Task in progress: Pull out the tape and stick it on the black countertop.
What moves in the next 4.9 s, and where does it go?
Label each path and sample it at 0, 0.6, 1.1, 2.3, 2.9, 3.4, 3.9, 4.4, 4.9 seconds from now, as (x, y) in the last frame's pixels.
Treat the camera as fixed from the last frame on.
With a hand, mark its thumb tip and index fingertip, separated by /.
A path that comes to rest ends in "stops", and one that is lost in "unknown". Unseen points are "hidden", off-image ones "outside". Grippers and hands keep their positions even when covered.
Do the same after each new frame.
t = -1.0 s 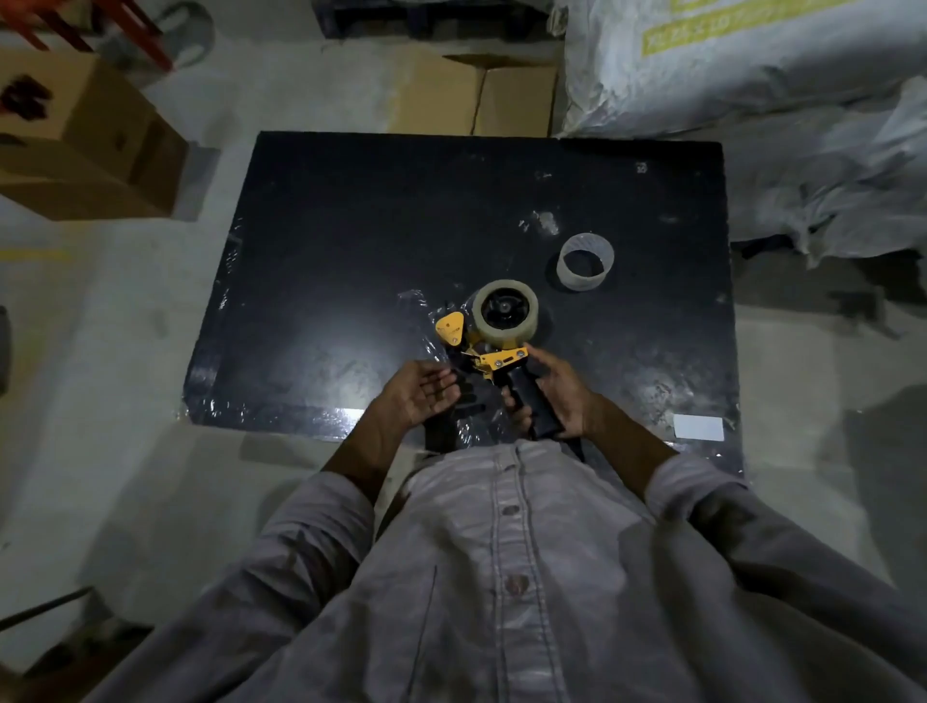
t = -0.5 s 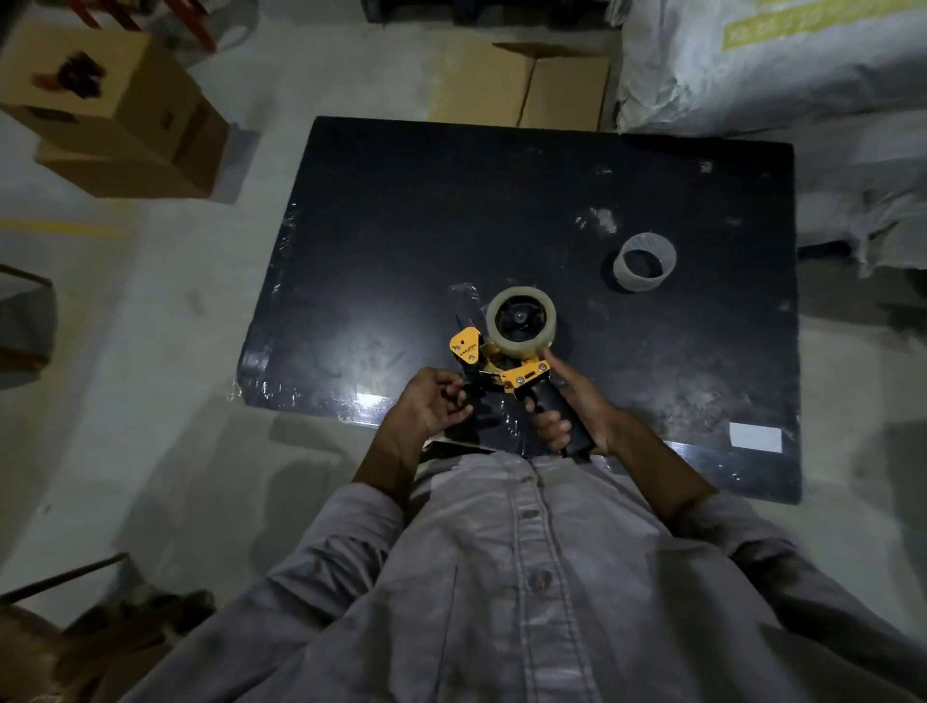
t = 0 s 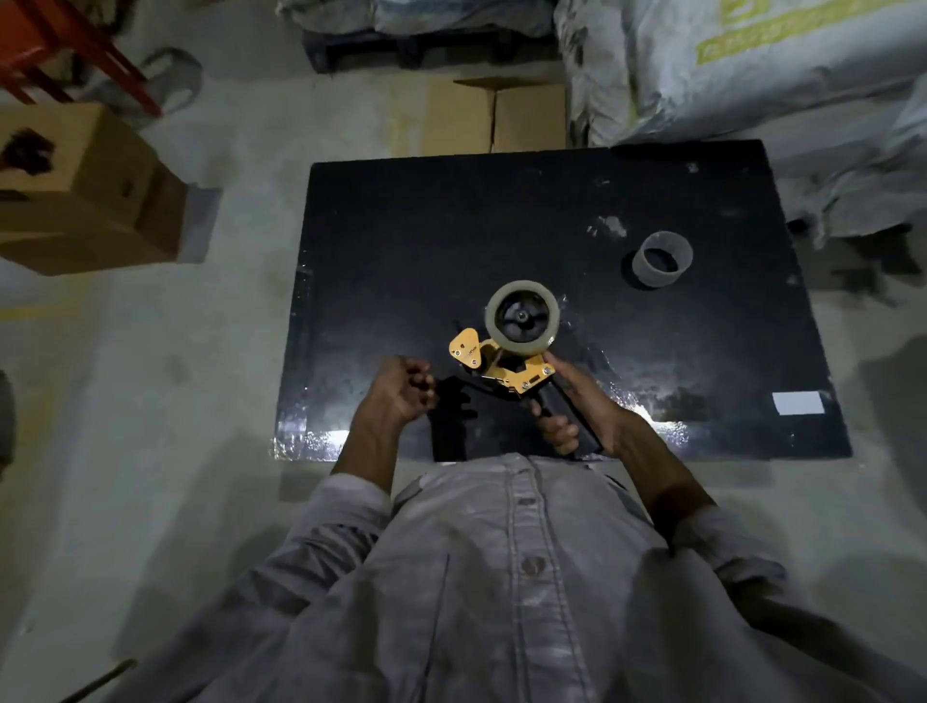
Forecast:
yellow and black tape dispenser with tape roll: (514, 357) (489, 404) (484, 399) (481, 399) (512, 454) (537, 488) (574, 526) (570, 531) (598, 558)
left hand: (421, 372)/(422, 368) (412, 346)/(397, 356) (432, 332)/(428, 324) (422, 376)/(439, 342) (422, 376)/(441, 343) (440, 442)/(477, 392) (479, 499)/(517, 436) (476, 484)/(508, 430) (473, 506)/(495, 447)
right hand: (543, 351)/(538, 409) (503, 426)/(505, 471) (487, 432)/(499, 449) (482, 431)/(502, 459) (509, 488)/(536, 500) (542, 526)/(556, 546) (583, 571)/(594, 593) (569, 561)/(575, 603) (601, 591)/(600, 642)

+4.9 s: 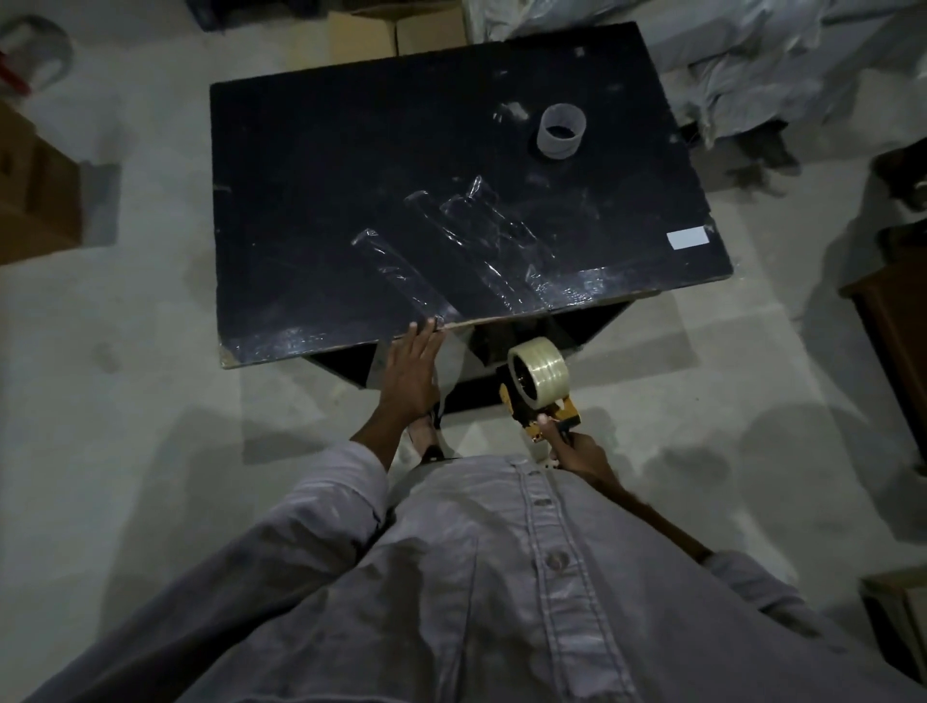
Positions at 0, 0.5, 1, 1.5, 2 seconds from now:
yellow and black tape dispenser with tape roll: (537, 388) (505, 344) (502, 237) (456, 217) (447, 235)
left hand: (426, 382)/(437, 324) (411, 376)/(403, 320) (396, 329)/(382, 274) (384, 288)/(356, 236) (399, 268)/(371, 219)
right hand: (542, 411)/(549, 459) (513, 376)/(538, 412) (502, 277)/(539, 281) (461, 253)/(495, 252) (464, 257)/(490, 250)

